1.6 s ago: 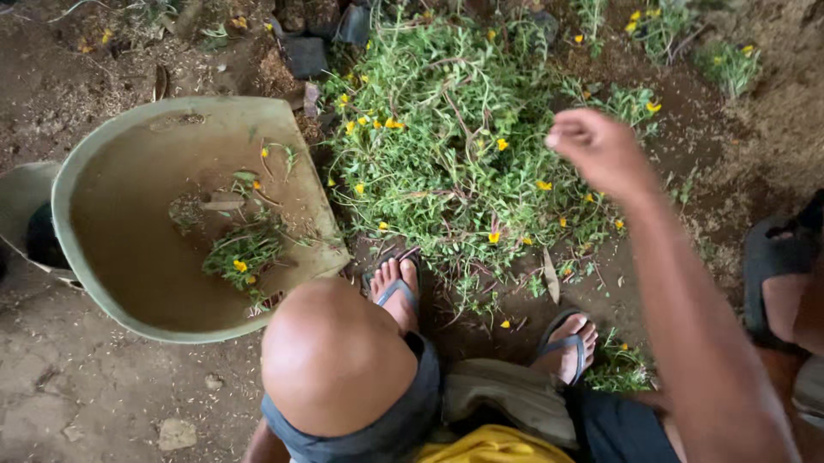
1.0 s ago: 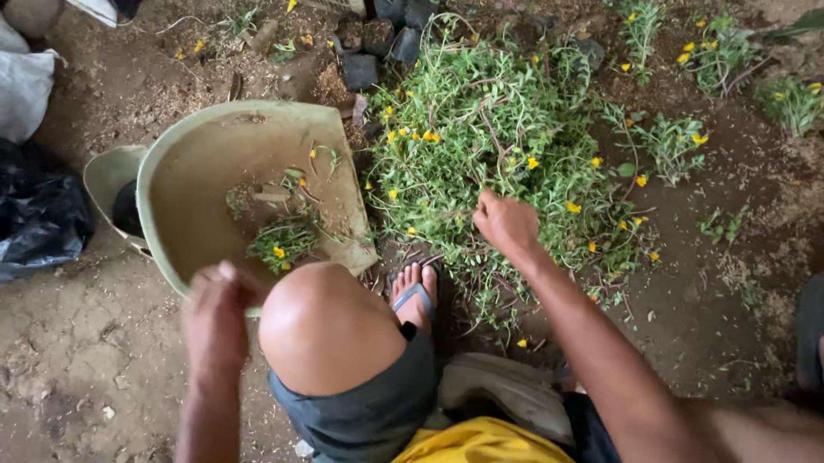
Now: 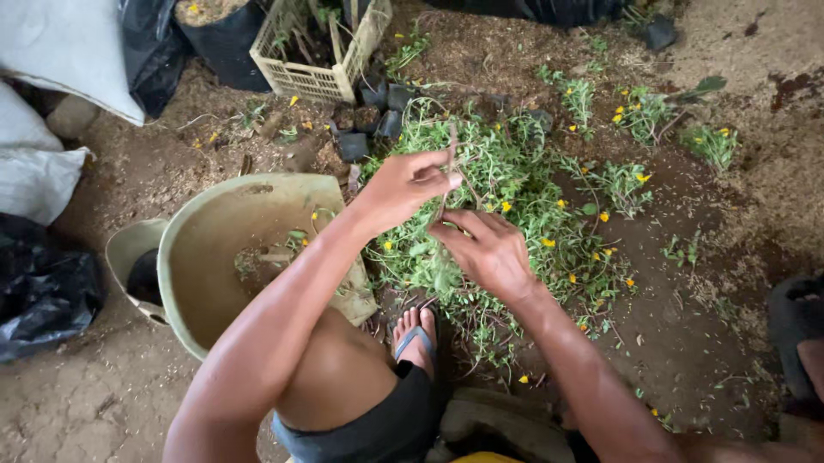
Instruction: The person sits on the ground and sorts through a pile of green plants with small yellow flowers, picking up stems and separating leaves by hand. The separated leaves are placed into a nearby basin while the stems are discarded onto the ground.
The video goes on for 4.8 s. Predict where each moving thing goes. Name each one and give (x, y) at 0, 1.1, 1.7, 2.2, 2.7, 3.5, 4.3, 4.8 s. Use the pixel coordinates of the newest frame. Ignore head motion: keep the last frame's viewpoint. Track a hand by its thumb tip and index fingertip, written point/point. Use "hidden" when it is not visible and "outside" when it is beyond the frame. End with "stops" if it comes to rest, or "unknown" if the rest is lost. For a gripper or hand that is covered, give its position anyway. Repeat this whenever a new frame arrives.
long reddish leafy stem: (443, 216) (423, 165) (425, 170) (469, 172) (447, 171) (459, 169) (463, 199) (484, 187)
left hand: (454, 182)/(450, 170) (368, 105)/(377, 91) (404, 119)/(404, 95) (463, 171)/(465, 157) (414, 127)/(417, 106) (442, 139)/(448, 129) (465, 159)/(467, 159) (478, 173)/(481, 159)
right hand: (447, 240)/(432, 228) (483, 198)/(488, 189) (473, 202)/(467, 197) (496, 190)/(500, 188) (519, 176)/(523, 165) (510, 181)/(501, 180) (476, 186)/(467, 185) (498, 178)/(494, 177)

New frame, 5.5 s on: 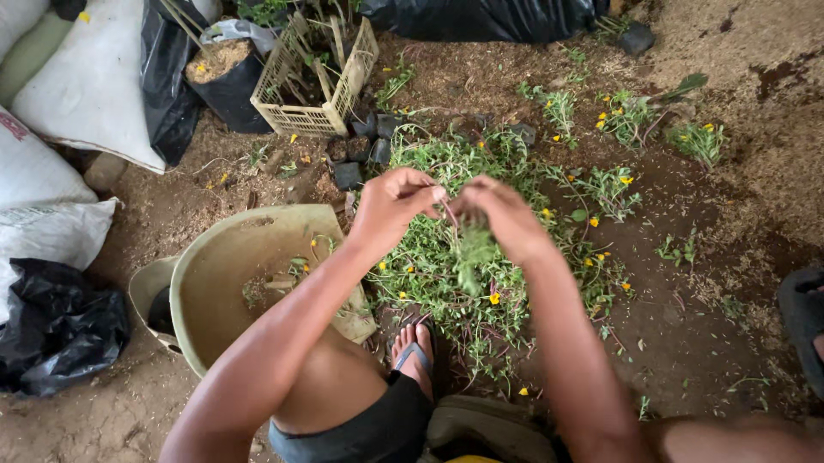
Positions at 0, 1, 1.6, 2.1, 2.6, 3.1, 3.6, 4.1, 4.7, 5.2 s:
short leafy sprig: hidden hidden (485, 274) (520, 250) (491, 193) (455, 173) (463, 170) (498, 169) (519, 202) hidden
bunch of leafy cuttings: hidden hidden hidden hidden hidden hidden hidden hidden (533, 225) (539, 185)
left hand: (439, 193)/(436, 192) (456, 317)/(461, 260) (419, 245)/(416, 219) (426, 240)/(424, 217) (493, 203)/(506, 181) (437, 141)/(442, 131) (444, 134)/(447, 126) (474, 151)/(479, 142) (518, 176)/(521, 168) (493, 175)/(488, 153)
right hand: (473, 193)/(462, 204) (471, 265)/(475, 263) (477, 280)/(484, 268) (522, 258)/(528, 255) (502, 207)/(515, 197) (536, 209)/(545, 188) (492, 194)/(490, 186) (521, 194)/(526, 184) (539, 175)/(530, 171) (526, 171)/(518, 177)

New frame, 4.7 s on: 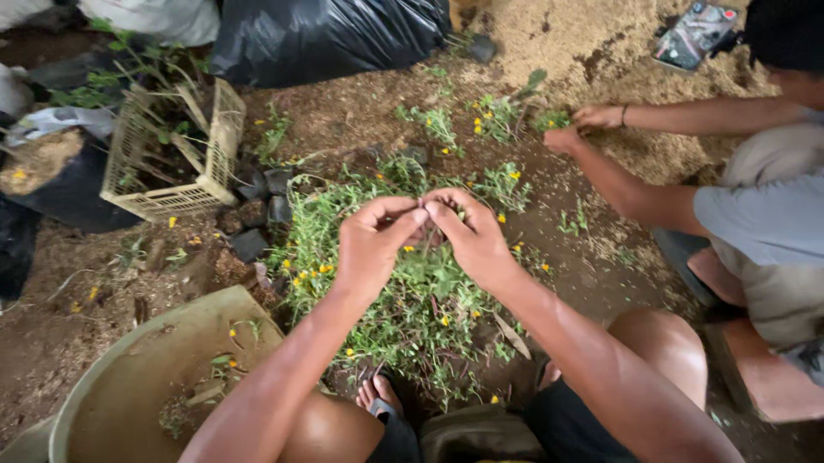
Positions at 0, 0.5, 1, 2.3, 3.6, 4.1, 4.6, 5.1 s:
forked reddish leafy stem: hidden hidden hidden (357, 211) (390, 264) (370, 200) (335, 184) (356, 181)
bunch of leafy cuttings: (444, 255) (437, 216) (459, 241) (500, 245) (451, 249) (453, 163) (468, 235) (443, 257)
left hand: (415, 215)/(416, 206) (393, 214)/(381, 192) unknown
right hand: (434, 208)/(425, 204) (421, 208)/(416, 212) (448, 183)/(435, 194) (469, 212)/(471, 201) (422, 236)/(416, 226) (410, 136)/(416, 112) (422, 205)/(418, 200) (403, 235)/(401, 231)

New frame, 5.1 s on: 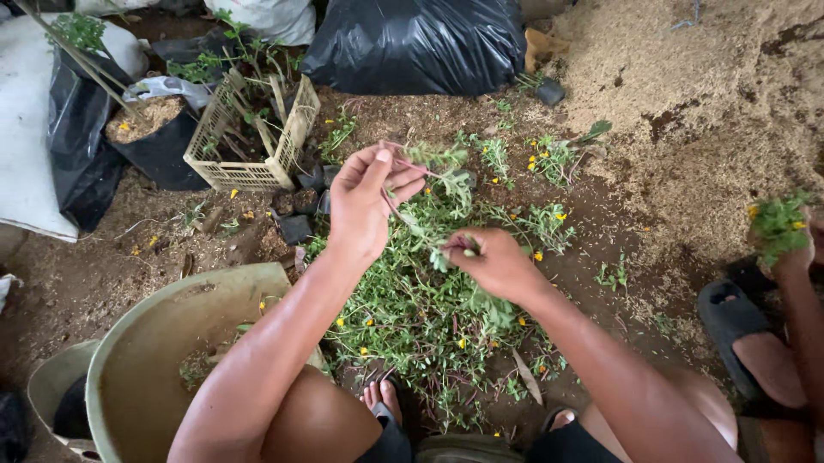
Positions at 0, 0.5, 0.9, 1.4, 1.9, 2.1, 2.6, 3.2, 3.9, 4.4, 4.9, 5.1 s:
forked reddish leafy stem: (418, 193) (437, 161) (442, 175) (458, 167) (434, 162) (445, 174) (433, 177) (452, 191) (465, 188) (459, 224) (461, 224) hidden
bunch of leafy cuttings: (484, 283) (502, 259) (507, 258) (488, 259) (540, 234) (522, 244) (511, 257) (518, 246) (493, 265) (514, 247) (474, 264) (471, 265)
left hand: (385, 153)/(395, 150) (404, 165)/(404, 155) (410, 173)/(414, 166) (414, 175)/(421, 165) (372, 160)/(380, 161) (384, 167)/(395, 167) (383, 167)/(392, 160) (419, 192)/(423, 182) (439, 202)/(442, 191) (451, 229)/(448, 221) (464, 225)/(459, 217) (464, 224)/(452, 209)
right hand: (450, 253)/(447, 250) (506, 216)/(501, 220) (477, 221)/(471, 213) (477, 217)/(475, 220) (520, 188)/(515, 181) (495, 205)/(485, 201) (481, 230)/(478, 227) (502, 202)/(497, 202) (481, 222)/(481, 217) (501, 200)/(491, 203) (475, 207)/(467, 205) (471, 213)/(464, 209)

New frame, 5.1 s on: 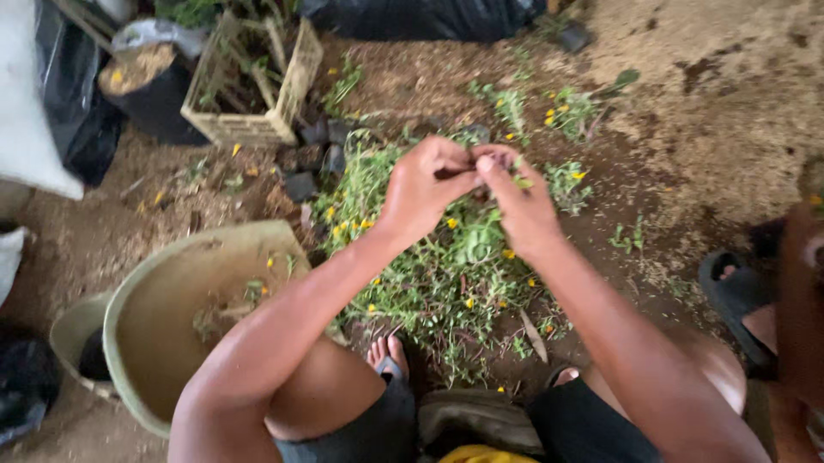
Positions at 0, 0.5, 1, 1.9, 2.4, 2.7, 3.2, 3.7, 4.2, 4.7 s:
bunch of leafy cuttings: (484, 221) (550, 183) (559, 204) (550, 212) (514, 216) (513, 219) (529, 204) (512, 218) (506, 212) (519, 232)
thin pale leafy stem: hidden hidden hidden (372, 144) (456, 168) (476, 190) (442, 162) (479, 177) (476, 189) (462, 167)
left hand: (478, 177)/(465, 160) (402, 176)/(397, 179) (399, 193)/(401, 192) (376, 136)/(376, 137) (451, 170)/(454, 169) (477, 200)/(472, 207) (446, 165)/(455, 159) (469, 184)/(475, 183) (476, 199)/(474, 194) (456, 162)/(461, 158)
right hand: (486, 165)/(478, 161) (567, 130)/(557, 146) (538, 171)/(544, 159) (520, 181)/(524, 175) (485, 183)/(483, 167) (489, 181)/(488, 174) (518, 160)/(516, 159) (489, 179)/(491, 173) (488, 177)/(490, 170) (485, 207)/(482, 197)

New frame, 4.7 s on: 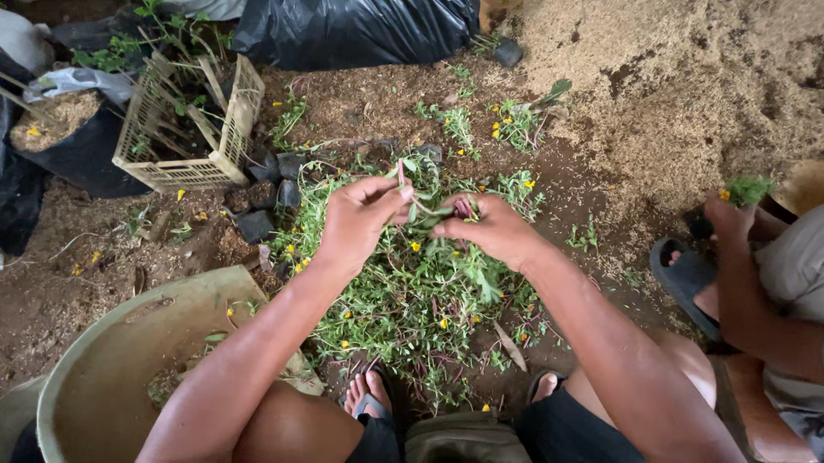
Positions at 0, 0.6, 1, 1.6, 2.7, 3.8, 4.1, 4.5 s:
bunch of leafy cuttings: (476, 252) (467, 236) (462, 234) (520, 221) (492, 255) (470, 241) (465, 245) (486, 246)
thin pale leafy stem: (412, 195) (428, 204) (447, 210) hidden hidden hidden hidden hidden
slender green leafy stem: hidden hidden hidden (399, 220) (414, 202) (431, 217) (437, 211) hidden
left hand: (405, 191)/(410, 186) (418, 209)/(425, 201) (437, 210)/(434, 210) (408, 232)/(396, 237) (349, 164)/(358, 177) (412, 199)/(419, 202) (426, 196)/(432, 196) (423, 215)/(424, 206)
right hand: (440, 231)/(436, 222) (446, 196)/(444, 188) (453, 185)/(452, 180) (506, 175)/(508, 172) (451, 243)/(442, 227) (448, 213)/(443, 203) (447, 210)/(439, 203) (456, 211)/(454, 205)

